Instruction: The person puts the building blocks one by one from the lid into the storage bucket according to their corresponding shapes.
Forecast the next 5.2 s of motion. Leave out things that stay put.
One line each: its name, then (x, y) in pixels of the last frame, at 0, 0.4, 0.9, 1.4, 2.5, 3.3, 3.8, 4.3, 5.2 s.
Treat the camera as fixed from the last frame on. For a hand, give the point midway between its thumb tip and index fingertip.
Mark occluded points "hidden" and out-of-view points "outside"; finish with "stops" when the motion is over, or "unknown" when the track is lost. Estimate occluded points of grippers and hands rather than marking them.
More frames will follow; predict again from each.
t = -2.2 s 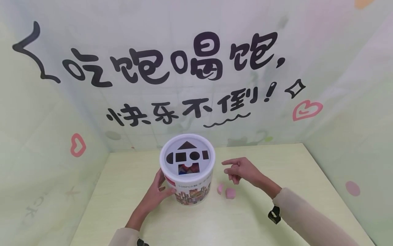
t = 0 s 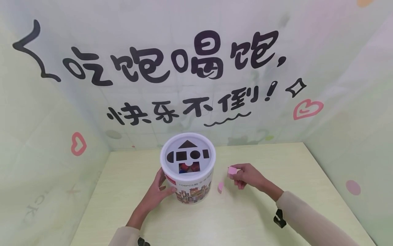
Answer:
pink cube block: (233, 172) (234, 161) (232, 155) (223, 147) (200, 151) (190, 150) (181, 152) hidden hidden
right hand: (223, 174) (225, 163) (221, 157) (213, 150) (192, 157) (182, 156) (174, 158) (185, 151) (211, 150)

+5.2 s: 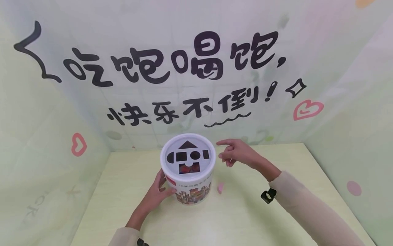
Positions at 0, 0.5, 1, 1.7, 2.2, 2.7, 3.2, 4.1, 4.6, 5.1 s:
pink semicircle block: (220, 187) (220, 187) (220, 187) (220, 187) (220, 186) (221, 185) (221, 177) (219, 169) (219, 173) (216, 172)
right hand: (211, 151) (213, 163) (212, 176) (211, 189) (212, 188) (214, 187) (214, 180) (210, 172) (210, 178) (210, 175)

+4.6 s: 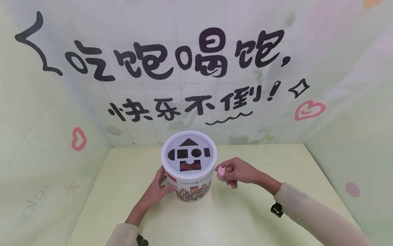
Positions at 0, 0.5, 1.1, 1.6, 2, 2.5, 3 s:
pink semicircle block: (221, 172) (219, 170) (209, 161) (198, 159) (191, 156) (180, 157) (175, 153)
right hand: (211, 176) (212, 173) (201, 164) (190, 164) (183, 162) (172, 162) (168, 161)

